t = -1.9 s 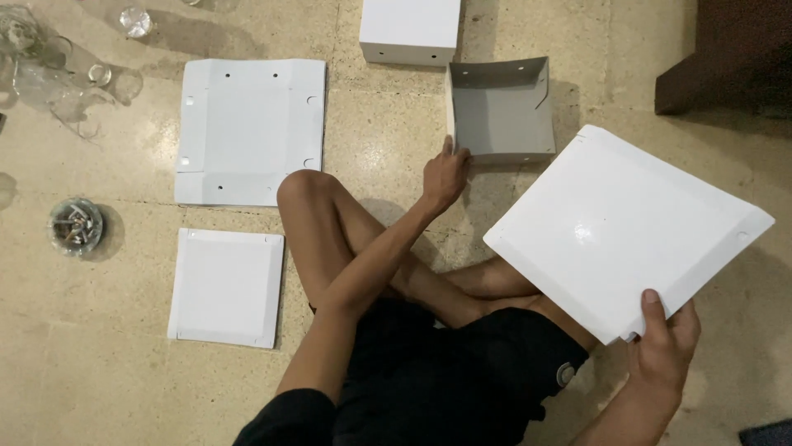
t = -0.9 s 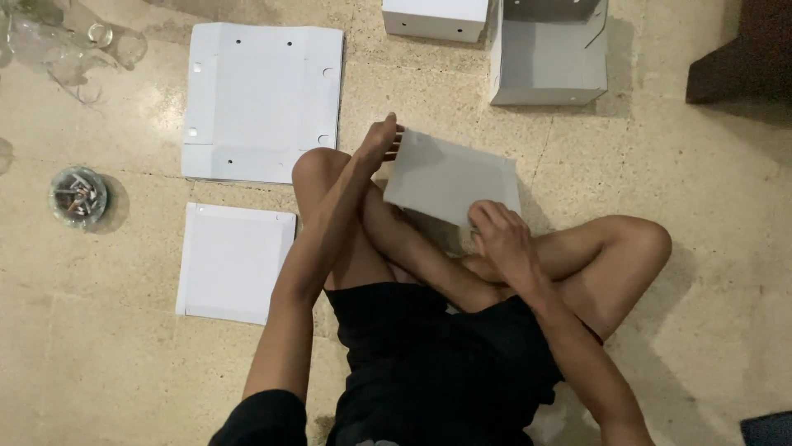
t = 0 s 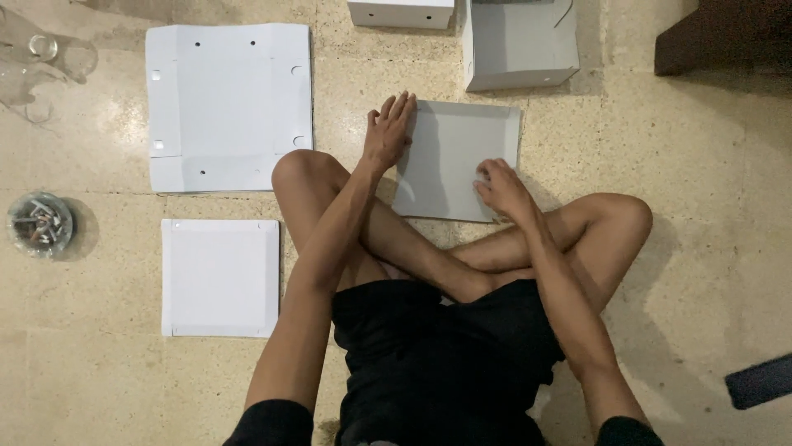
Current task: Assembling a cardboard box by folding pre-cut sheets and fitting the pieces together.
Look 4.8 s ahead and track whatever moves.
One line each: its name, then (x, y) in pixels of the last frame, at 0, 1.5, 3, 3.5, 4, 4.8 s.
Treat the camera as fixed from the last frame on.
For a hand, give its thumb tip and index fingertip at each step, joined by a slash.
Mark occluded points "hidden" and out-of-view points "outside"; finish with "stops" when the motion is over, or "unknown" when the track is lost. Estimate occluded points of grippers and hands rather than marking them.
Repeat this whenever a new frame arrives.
left hand: (406, 141)/(411, 96) (408, 124)/(408, 125) (434, 142)/(425, 109) (437, 144)/(436, 112) stops
right hand: (479, 185)/(481, 168) (501, 129)/(509, 121) (482, 143)/(488, 118) (461, 144)/(477, 118) (450, 145)/(462, 118) (449, 145)/(460, 116)

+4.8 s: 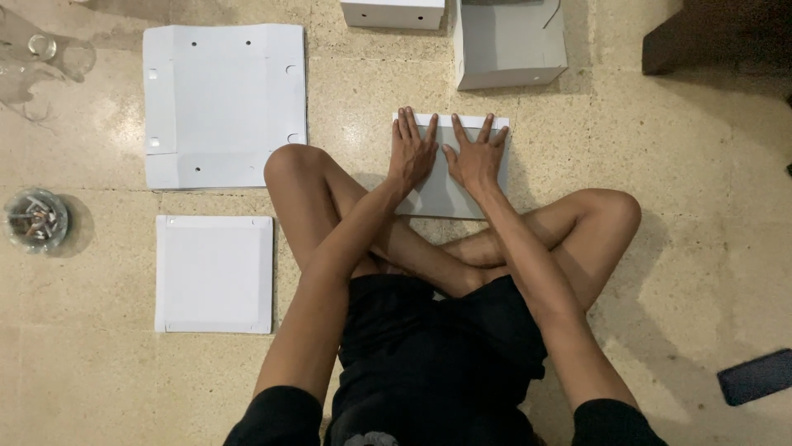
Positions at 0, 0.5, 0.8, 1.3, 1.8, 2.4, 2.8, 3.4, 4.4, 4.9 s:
white and grey cardboard lid sheet: (450, 166) (448, 166) (447, 166) (457, 168) (467, 146) (454, 159) (449, 164) (453, 162) (456, 162) (455, 175)
left hand: (435, 145)/(435, 114) (434, 145)/(430, 114) (435, 148)/(440, 121) (437, 163)/(417, 142) (426, 162)/(422, 170) (417, 132)/(405, 108) (411, 130)/(407, 112) (407, 120)/(409, 118) (406, 118)/(411, 102) (411, 144)/(407, 139)
right hand: (444, 143)/(455, 116) (443, 144)/(470, 118) (443, 146)/(456, 117) (446, 141)/(458, 112) (439, 140)/(444, 114) (427, 160)/(428, 128) (468, 134)/(499, 109) (470, 127)/(481, 109) (489, 112)/(486, 101) (482, 140)/(481, 131)

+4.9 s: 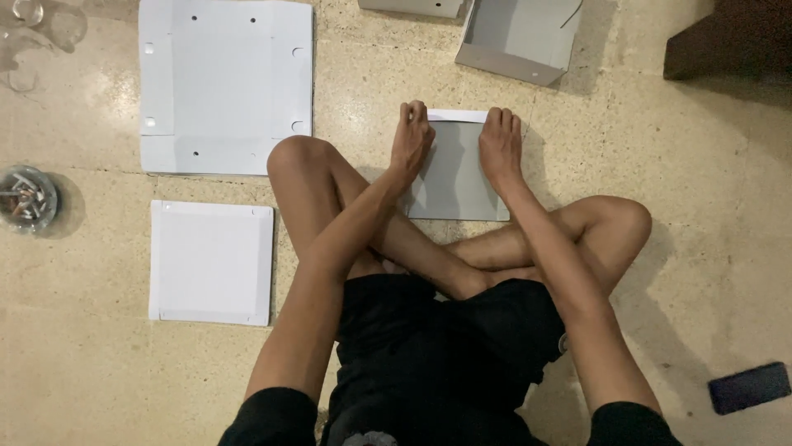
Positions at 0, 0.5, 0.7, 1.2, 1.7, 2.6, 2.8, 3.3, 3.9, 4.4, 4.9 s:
white and grey cardboard lid sheet: (460, 165) (458, 163) (459, 163) (458, 162) (458, 163) (457, 136) (458, 146) (456, 158) (459, 164) (457, 165) (458, 172)
left hand: (416, 130)/(412, 125) (442, 136)/(444, 109) (442, 135)/(445, 109) (439, 134)/(443, 104) (438, 136)/(444, 106) (411, 159)/(403, 154) (419, 160)/(404, 161) (413, 120)/(407, 99) (414, 113)/(417, 107) (420, 111)/(420, 117) (411, 125)/(412, 127)
right hand: (491, 129)/(490, 119) (445, 141)/(449, 110) (445, 144)/(451, 108) (449, 150)/(450, 106) (444, 153)/(450, 106) (427, 141)/(436, 112) (430, 154)/(435, 124) (463, 144)/(469, 122) (503, 124)/(506, 105) (499, 120)/(497, 115) (497, 134)/(496, 130)

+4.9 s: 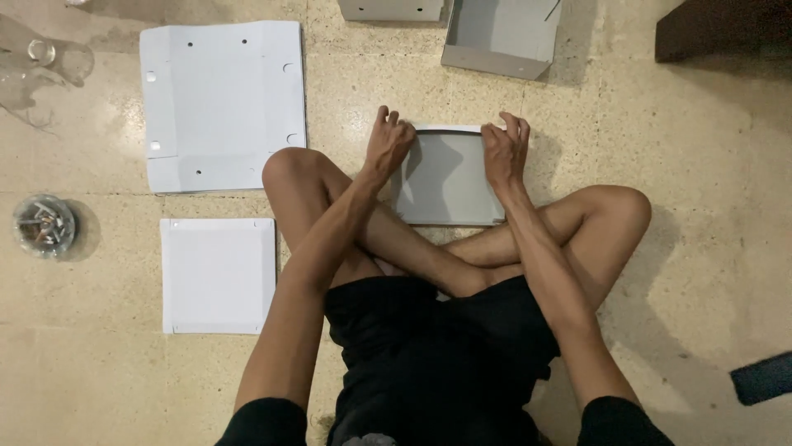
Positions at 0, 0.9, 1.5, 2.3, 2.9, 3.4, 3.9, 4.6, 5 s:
left hand: (402, 130)/(404, 132) (421, 150)/(415, 122) (418, 155)/(425, 124) (414, 156)/(407, 159) (414, 127)/(404, 108) (410, 129)/(413, 110) (414, 120)/(415, 116) (421, 115)/(420, 109) (421, 141)/(417, 134)
right hand: (487, 133)/(485, 129) (431, 147)/(442, 121) (454, 149)/(469, 123) (435, 134)/(447, 109) (432, 138)/(448, 121) (450, 133)/(460, 118) (480, 131)/(490, 120) (496, 124)/(495, 126) (481, 147)/(488, 138)

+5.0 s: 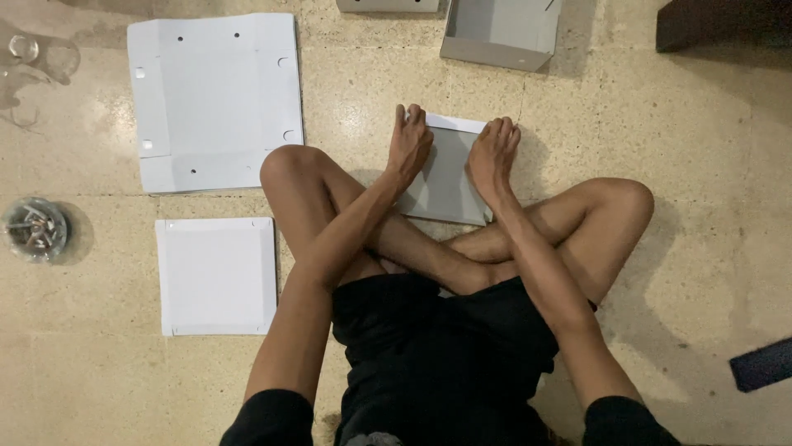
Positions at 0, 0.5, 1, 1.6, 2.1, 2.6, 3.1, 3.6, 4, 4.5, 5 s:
white and grey cardboard lid sheet: (450, 167) (450, 168) (469, 148) (470, 162) (469, 162) (465, 164) (464, 164) (460, 159) (460, 158) (464, 153) (461, 152)
left hand: (418, 133)/(414, 127) (434, 130)/(437, 116) (425, 149)/(414, 138) (428, 117)/(416, 101) (418, 123)/(418, 102) (419, 120)/(424, 117) (421, 128)/(422, 115) (428, 143)/(435, 116) (421, 120)/(418, 100) (419, 103)/(411, 101) (419, 100)/(409, 102)
right hand: (479, 139)/(486, 130) (450, 142)/(468, 118) (436, 128)/(448, 103) (505, 111)/(516, 99) (516, 117)/(518, 101) (508, 117)/(500, 109) (501, 126)/(501, 112) (463, 141)/(472, 112) (476, 127)/(484, 98) (516, 103)/(509, 92) (519, 111)/(515, 105)

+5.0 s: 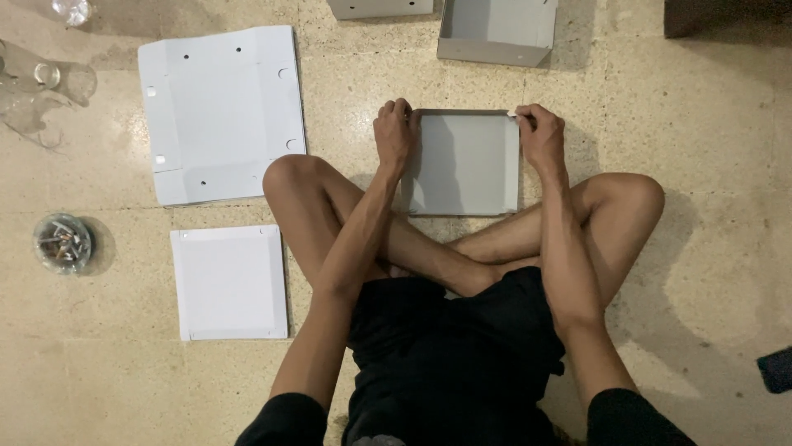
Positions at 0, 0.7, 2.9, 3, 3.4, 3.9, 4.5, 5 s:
white and grey cardboard lid sheet: (463, 162) (446, 162) (438, 136) stops
left hand: (418, 112)/(409, 115) (414, 108)/(416, 104) (529, 437)/(631, 444) unknown
right hand: (520, 118)/(516, 112) (499, 126)/(498, 122) (477, 189)/(479, 199) stops

